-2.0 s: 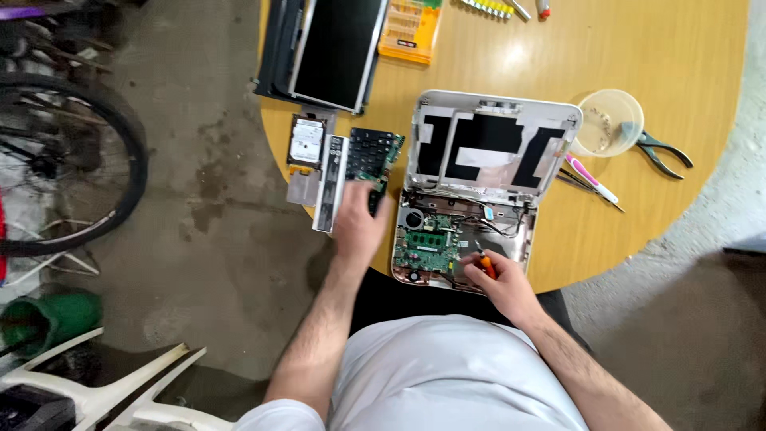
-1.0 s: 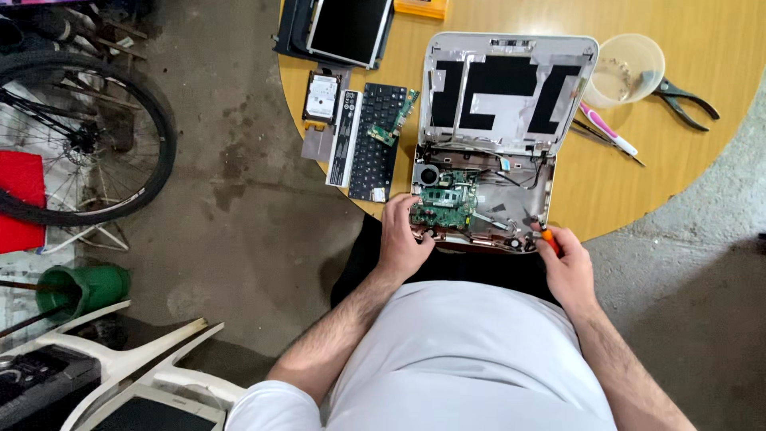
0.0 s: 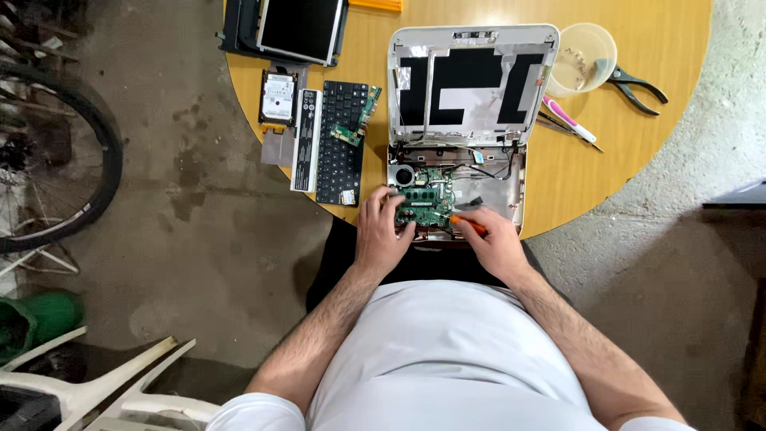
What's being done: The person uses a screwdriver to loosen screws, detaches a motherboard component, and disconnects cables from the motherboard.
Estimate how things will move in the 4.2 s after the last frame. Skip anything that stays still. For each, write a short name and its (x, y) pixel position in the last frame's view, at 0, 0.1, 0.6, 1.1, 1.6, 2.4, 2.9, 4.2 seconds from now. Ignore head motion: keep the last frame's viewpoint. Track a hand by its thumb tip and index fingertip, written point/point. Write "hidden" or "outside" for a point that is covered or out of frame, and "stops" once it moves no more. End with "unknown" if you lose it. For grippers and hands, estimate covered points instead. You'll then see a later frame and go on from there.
orange-handled screwdriver: (470, 225) (469, 220) (429, 168) (421, 168) (420, 174) (401, 160) (397, 161) (395, 153)
left hand: (412, 224)/(403, 200) (413, 217)/(402, 189) (427, 215)/(403, 173) (424, 209)/(402, 176) (424, 207)/(402, 177) (427, 221)/(401, 176) (421, 207)/(398, 179) (397, 162)/(371, 125)
right hand: (457, 223)/(453, 214) (454, 219)/(452, 206) (415, 173)/(418, 165) (409, 168)/(412, 160) (409, 175)/(412, 167) (392, 157)/(394, 156) (389, 168)/(403, 160) (404, 151)/(394, 144)

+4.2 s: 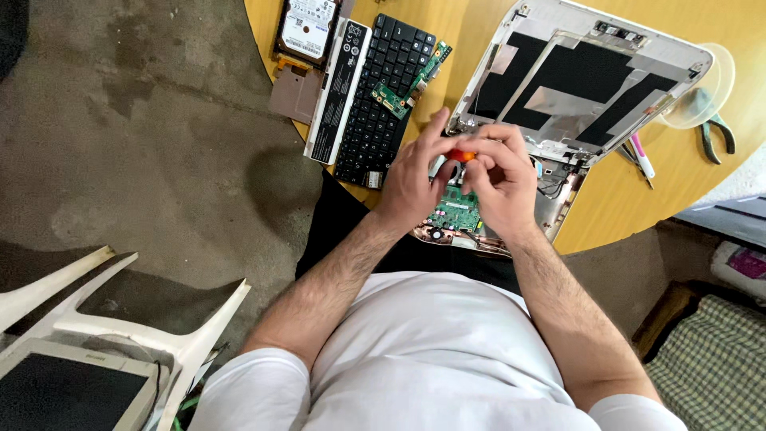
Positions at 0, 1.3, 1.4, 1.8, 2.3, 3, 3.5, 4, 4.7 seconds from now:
orange-handled screwdriver: (461, 156) (457, 154) (457, 158) (459, 164) (457, 155) (463, 153) (464, 160) (477, 193) (469, 200)
left hand: (455, 160)/(443, 112) (457, 158)/(449, 115) (459, 155)/(450, 113) (459, 156)/(450, 114) (462, 164)/(456, 119) (462, 161)/(456, 115) (457, 160)/(455, 122) (455, 200)/(444, 158) (452, 196)/(449, 163)
right hand: (474, 157)/(466, 146) (455, 158)/(466, 147) (450, 159)/(455, 150) (445, 160)/(456, 151) (453, 160)/(462, 139) (461, 156)/(457, 137) (457, 159)/(458, 139) (478, 193)/(475, 186) (458, 197)/(464, 188)

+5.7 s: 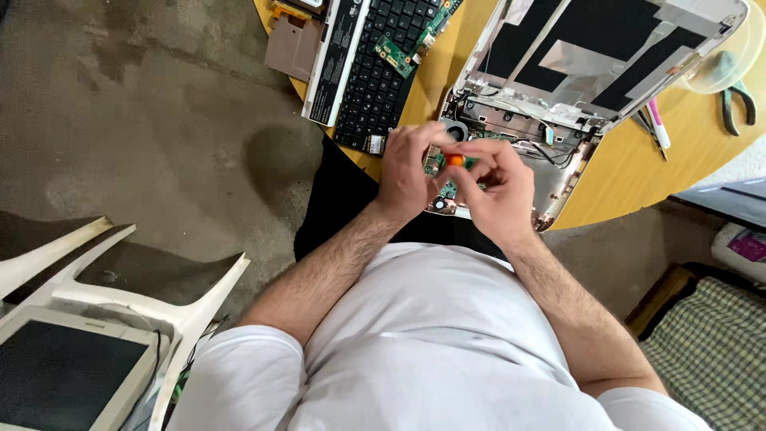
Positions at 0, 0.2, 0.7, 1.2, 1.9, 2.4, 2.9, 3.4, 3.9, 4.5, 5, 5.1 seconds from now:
orange-handled screwdriver: (455, 160) (464, 158) (460, 160) (460, 161) (461, 168) (464, 161) (468, 163) (458, 163) (466, 167) (471, 168) (471, 161) (464, 168)
left hand: (468, 162)/(448, 131) (462, 157)/(452, 119) (462, 156)/(457, 118) (460, 162)/(457, 123) (468, 164)/(458, 121) (469, 169)/(459, 125) stops
right hand: (447, 165)/(459, 144) (461, 158)/(456, 149) (464, 161)/(458, 152) (465, 159)/(459, 150) (445, 170)/(456, 160) (455, 164)/(463, 145) (461, 167)/(471, 150) (456, 167)/(464, 161) (453, 164)/(461, 158) (459, 172)/(471, 155) (463, 169)/(480, 155) (456, 169)/(471, 161)

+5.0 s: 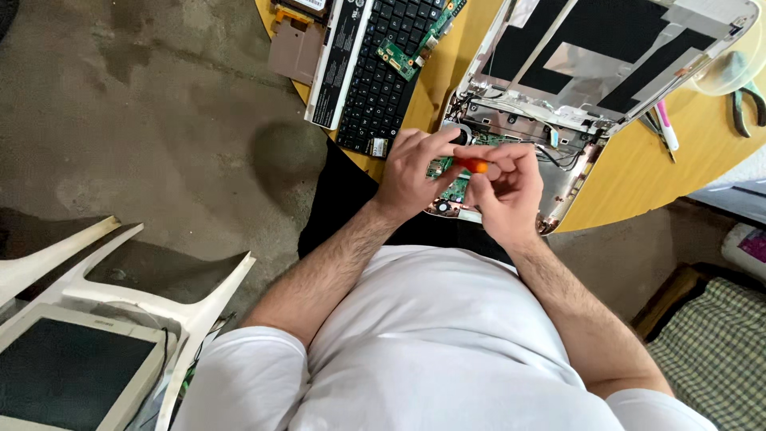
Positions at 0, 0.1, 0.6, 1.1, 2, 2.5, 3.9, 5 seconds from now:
orange-handled screwdriver: (474, 165) (467, 172) (473, 177) (532, 186) hidden hidden hidden (510, 154)
left hand: (466, 163)/(462, 128) (468, 164)/(463, 131) (476, 171)/(470, 132) (476, 155)/(469, 143) (478, 142)/(478, 134) (474, 139)/(475, 136) (473, 144)/(477, 136) (474, 141)/(480, 140)
right hand: (466, 173)/(483, 159) (459, 172)/(474, 165) (457, 178)/(464, 169) (520, 170)/(535, 178) (510, 159)/(504, 150) (508, 144)/(506, 141) (512, 142)/(509, 139) (515, 145)/(513, 143)

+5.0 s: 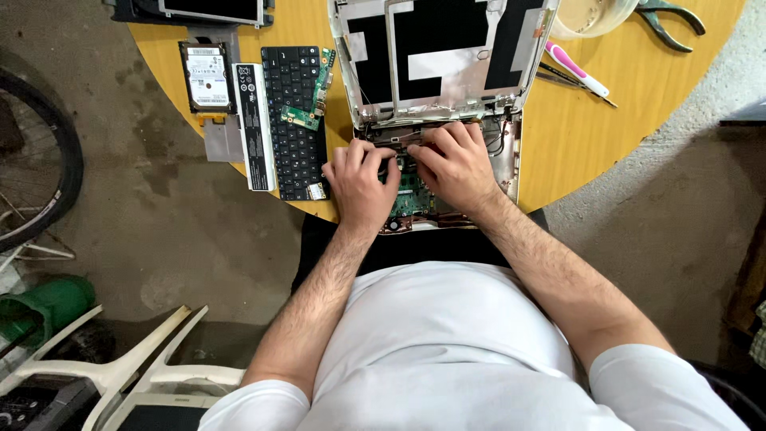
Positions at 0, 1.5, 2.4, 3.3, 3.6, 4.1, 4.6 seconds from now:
orange-handled screwdriver: (418, 162) (407, 168) (409, 153) (406, 164) (409, 168) (451, 186) (471, 206)
small laptop cooling fan: (385, 164) (378, 162) (378, 164) (362, 179) (363, 187) (415, 202) (437, 214)
left hand: (389, 161)/(391, 159) (373, 182)/(363, 153) (381, 173)/(368, 154) (371, 188)/(354, 168) (367, 185)/(368, 180) (403, 199)/(411, 199) (421, 217)/(423, 216)
right hand: (421, 152)/(415, 152) (405, 167)/(400, 155) (401, 164)/(397, 146) (401, 168)/(395, 155) (389, 183)/(381, 160) (421, 198)/(427, 188) (442, 224)/(446, 199)

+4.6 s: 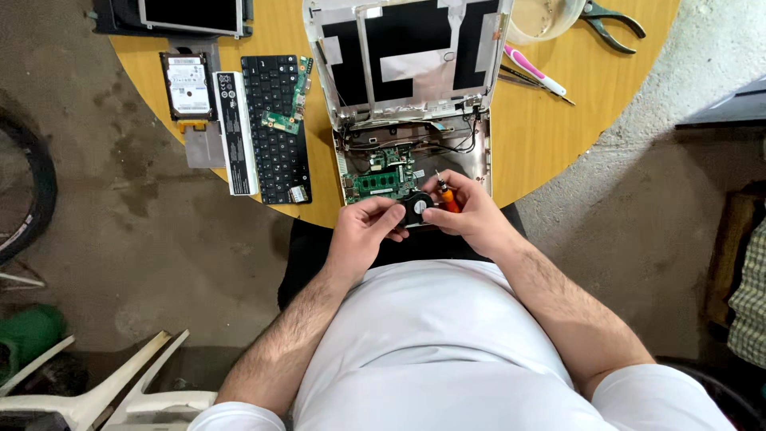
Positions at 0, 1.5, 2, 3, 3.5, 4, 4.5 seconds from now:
orange-handled screwdriver: (449, 199) (392, 201) (385, 189) (449, 205) (439, 197) (412, 168) (414, 171)
small laptop cooling fan: (418, 208) (362, 219) (284, 123) (266, 76) stops
left hand: (402, 210)/(404, 211) (368, 232)/(363, 199) (293, 134)/(277, 103) (364, 174)/(367, 160) (365, 166)/(363, 163) stops
right hand: (423, 217)/(425, 193) (370, 209)/(368, 199) (366, 201)/(366, 194) (438, 210)/(433, 208) (430, 204)/(434, 189) (402, 168)/(401, 160) (402, 170)/(404, 160)

